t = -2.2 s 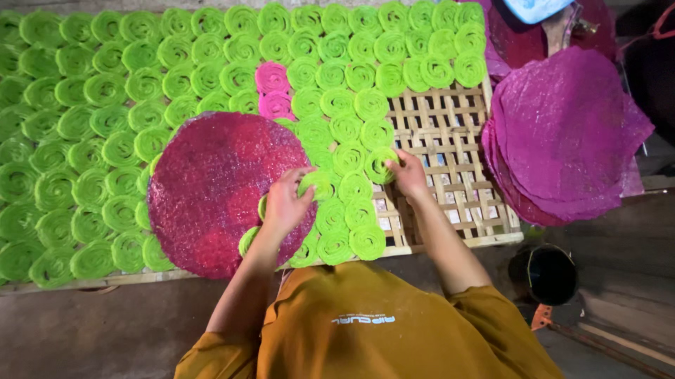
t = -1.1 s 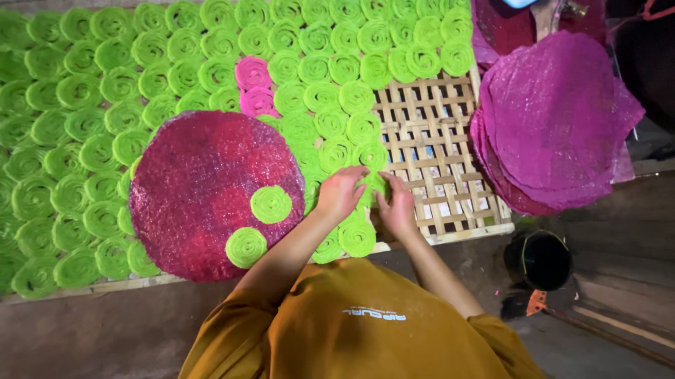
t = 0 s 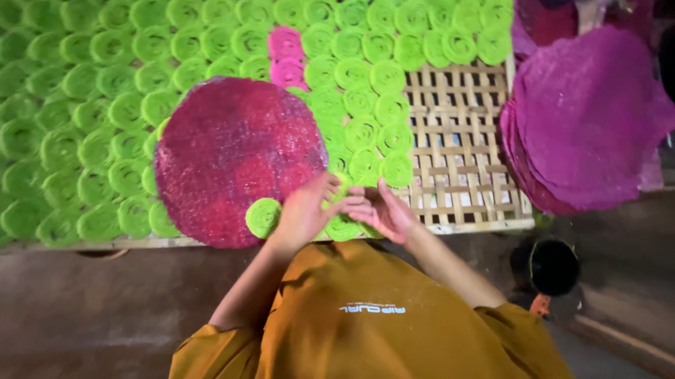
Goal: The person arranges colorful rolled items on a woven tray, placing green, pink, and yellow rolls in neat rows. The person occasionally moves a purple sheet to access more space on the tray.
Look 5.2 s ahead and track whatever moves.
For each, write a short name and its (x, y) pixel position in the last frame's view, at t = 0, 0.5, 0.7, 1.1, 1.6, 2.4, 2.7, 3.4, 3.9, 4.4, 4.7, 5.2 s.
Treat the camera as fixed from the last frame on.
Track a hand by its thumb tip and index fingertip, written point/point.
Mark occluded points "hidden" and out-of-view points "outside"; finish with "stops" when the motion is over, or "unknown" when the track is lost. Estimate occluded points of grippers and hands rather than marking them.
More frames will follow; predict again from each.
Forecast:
green spiral roll: (335, 191) (391, 199) (391, 200) (393, 192) (393, 197) (392, 205) stops
green spiral roll: (265, 218) (262, 215) (259, 217) (263, 217) (397, 206) (399, 229) stops
round dark red mesh sheet: (241, 161) (241, 161) (241, 161) (241, 161) (241, 161) (241, 161) (250, 172) (600, 122) (580, 129) stops
yellow spiral roll: hidden hidden hidden hidden hidden hidden hidden (269, 122) (276, 126) (387, 113) (407, 100) (415, 95)
green spiral roll: hidden hidden hidden hidden hidden hidden hidden (228, 118) (228, 118) (228, 118) (217, 111) (289, 102)
left hand: (338, 203)/(333, 182) (259, 214)/(247, 188) (255, 211)/(246, 200) (265, 209)/(263, 200) (386, 226)/(385, 200) (303, 179)/(282, 165) (306, 170)/(298, 166) (285, 140)/(269, 122) (276, 128)/(263, 117) (267, 115)/(252, 103) (213, 123)/(191, 110) (291, 112)/(281, 102)
right hand: (381, 185)/(356, 194) (386, 206)/(392, 195) (392, 198)/(400, 186) (402, 190)/(408, 178) (417, 204)/(406, 200) (402, 208)/(410, 188) (397, 204)/(397, 188) (641, 167)/(643, 160) (413, 149)/(415, 139) (395, 111)/(396, 108) (408, 101)/(410, 88) (381, 117)/(375, 112)

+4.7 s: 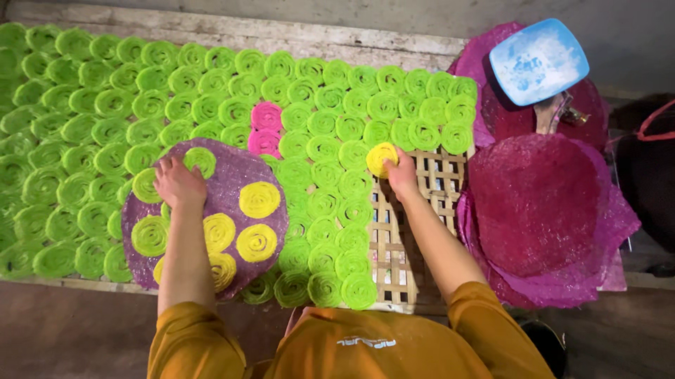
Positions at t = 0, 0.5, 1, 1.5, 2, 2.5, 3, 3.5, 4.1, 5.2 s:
green spiral roll: (199, 162) (262, 161) (407, 161) stops
yellow spiral roll: (259, 199) (259, 199) (262, 198) (289, 198) (431, 155) (439, 160) (433, 162) stops
light green spiral roll: (150, 185) (150, 185) (150, 185) (150, 185) (148, 180) (155, 180) (291, 172) (450, 155) (457, 166) (459, 165)
green spiral roll: (187, 209) (187, 209) (187, 209) (187, 209) (187, 209) (187, 209) (187, 209) (187, 209) (184, 206) (349, 211)
yellow-green spiral roll: (151, 236) (151, 236) (151, 236) (151, 236) (151, 236) (151, 236) (151, 236) (151, 236) (151, 236) (318, 232)
left hand: (197, 171)/(176, 159) (267, 168)/(258, 158) (255, 195)/(246, 177) (297, 199)/(289, 189) (179, 174)/(144, 166) (157, 178)/(120, 182) (292, 179)/(286, 168) (220, 204)/(210, 194) (191, 221)/(169, 209) (320, 225)/(318, 210)
right hand: (384, 161)/(387, 149) (354, 176)/(351, 170) (408, 158)/(410, 145) (371, 177)/(373, 171) (433, 154)/(436, 145) (441, 162)/(458, 144) (347, 185)/(328, 188) (451, 155)/(453, 147) (445, 171)/(460, 156) (354, 216)/(352, 204)

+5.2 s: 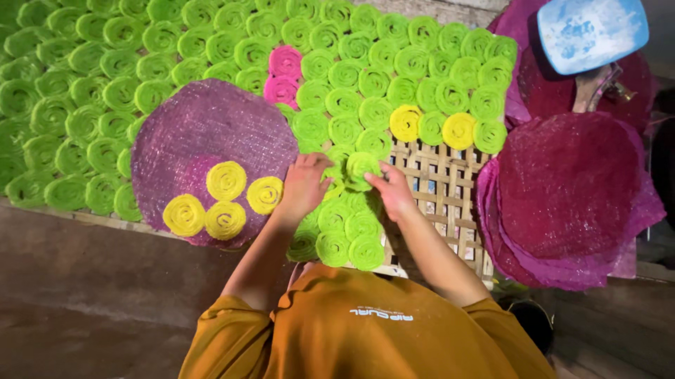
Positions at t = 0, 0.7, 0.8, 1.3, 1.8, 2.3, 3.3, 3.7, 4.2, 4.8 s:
green spiral roll: (362, 169) (398, 156) (400, 154) (390, 145) stops
yellow-green spiral roll: (331, 184) (320, 187) (321, 185) (365, 194) (388, 182) (384, 176) stops
yellow spiral roll: (266, 195) (266, 195) (266, 195) (266, 195) (264, 195) (324, 214) (378, 210) (378, 207) (379, 201) (379, 201)
yellow spiral roll: (226, 180) (226, 180) (226, 180) (226, 180) (226, 180) (226, 180) (207, 181) (211, 188) (370, 243) (380, 238)
left hand: (331, 179)/(330, 164) (306, 179)/(306, 171) (309, 181)/(308, 173) (369, 217)/(366, 200) (252, 199)/(247, 180) (318, 229)/(317, 215) (200, 183)/(189, 166) (217, 194)/(209, 178) (227, 211)/(215, 185) (230, 220)/(223, 202)
right hand: (365, 175)/(365, 162) (398, 157)/(405, 144) (400, 156)/(409, 141) (382, 183)/(369, 183) (391, 185)/(396, 169) (357, 214)/(338, 216) (379, 213)/(390, 195) (385, 209)/(394, 194) (373, 239)/(369, 224) (354, 235)/(351, 222)

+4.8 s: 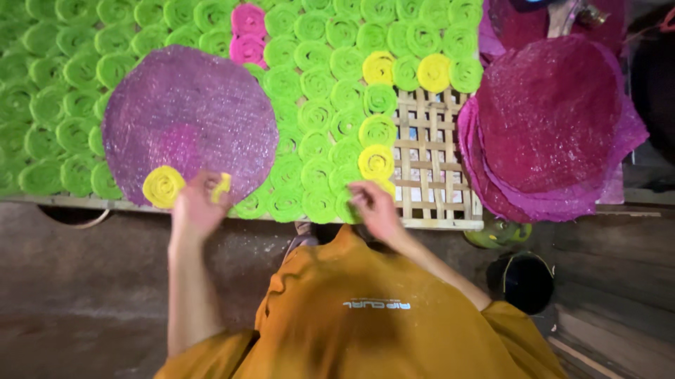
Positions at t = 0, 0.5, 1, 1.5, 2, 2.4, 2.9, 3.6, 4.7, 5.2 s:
round purple mesh sheet: (190, 128) (190, 128) (190, 128) (190, 128) (190, 128) (190, 128) (190, 128) (200, 146) (554, 102) hidden
yellow spiral roll: (219, 188) (405, 116) (399, 113) (403, 111) stops
yellow spiral roll: (163, 186) (166, 188) (167, 194) (163, 190) (340, 158) (398, 140) (406, 136) (409, 145) (409, 145) hidden
left hand: (227, 192)/(217, 176) (160, 181)/(134, 163) (160, 187)/(146, 185) (157, 187)/(143, 179) (341, 173)/(337, 154) (354, 177)/(356, 161) (319, 178)/(316, 162) (272, 169)/(260, 155) (377, 222)/(377, 201) (209, 279)/(196, 266)
right hand: (353, 199)/(348, 186) (400, 122)/(398, 114) (412, 106)/(415, 98) (407, 114)/(409, 103) (388, 156)/(364, 162) (405, 138)/(407, 129) (409, 142)/(422, 122) (414, 120)/(427, 105) (568, 150)/(573, 144) (412, 148)/(423, 136)

